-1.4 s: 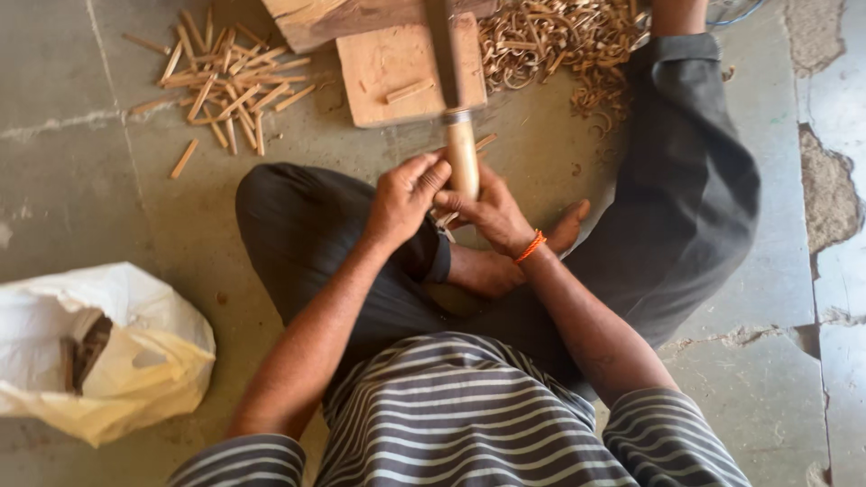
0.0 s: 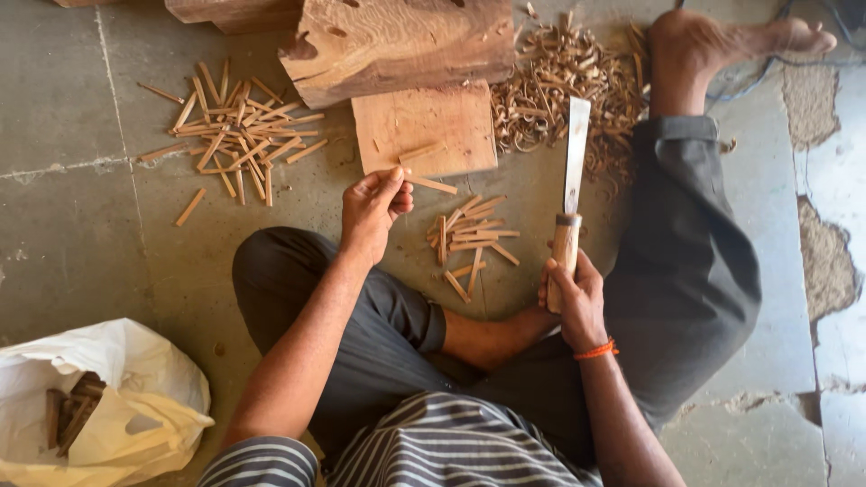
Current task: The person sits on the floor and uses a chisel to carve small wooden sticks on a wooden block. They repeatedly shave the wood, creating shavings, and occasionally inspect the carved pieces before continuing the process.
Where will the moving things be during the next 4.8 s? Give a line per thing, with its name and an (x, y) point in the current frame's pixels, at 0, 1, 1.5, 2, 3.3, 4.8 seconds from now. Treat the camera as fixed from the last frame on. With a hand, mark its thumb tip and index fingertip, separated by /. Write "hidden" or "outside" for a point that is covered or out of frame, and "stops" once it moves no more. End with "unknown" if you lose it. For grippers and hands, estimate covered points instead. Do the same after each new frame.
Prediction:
wooden-handled chisel: (570, 206) (535, 194) (482, 56) (470, 38) (496, 111) (476, 172)
small wooden stick: (428, 183) (420, 151) (419, 64) (426, 53) (419, 112) (438, 93)
left hand: (396, 170)/(406, 175) (412, 136)/(404, 107) (418, 73)/(423, 74) (417, 65)/(422, 70) (416, 121)/(415, 115) (450, 117)/(450, 116)
right hand: (550, 260)/(548, 242) (525, 253)/(532, 241) (491, 119)/(513, 69) (486, 102)/(497, 57) (503, 168)/(518, 136) (484, 237)/(499, 207)

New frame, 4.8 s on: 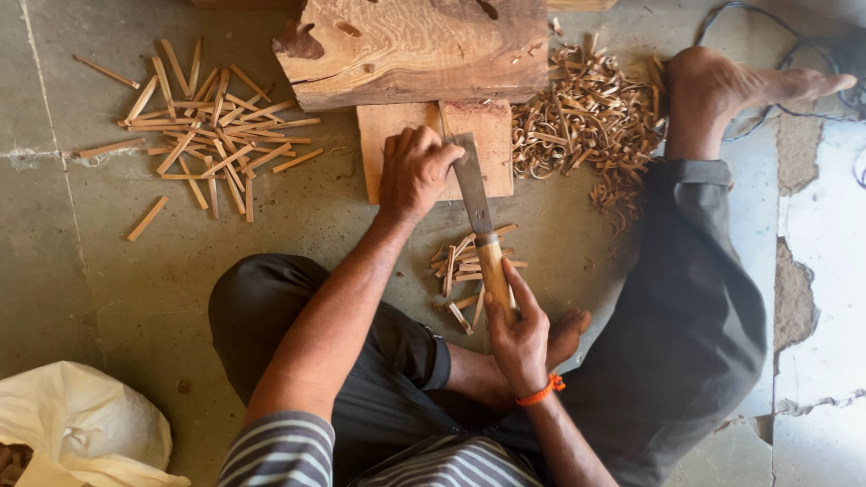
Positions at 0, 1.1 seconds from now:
wooden-handled chisel: (483, 227) (507, 213)
left hand: (454, 156)/(455, 157) (452, 152)/(455, 131)
right hand: (489, 302)/(506, 268) (503, 277)/(523, 243)

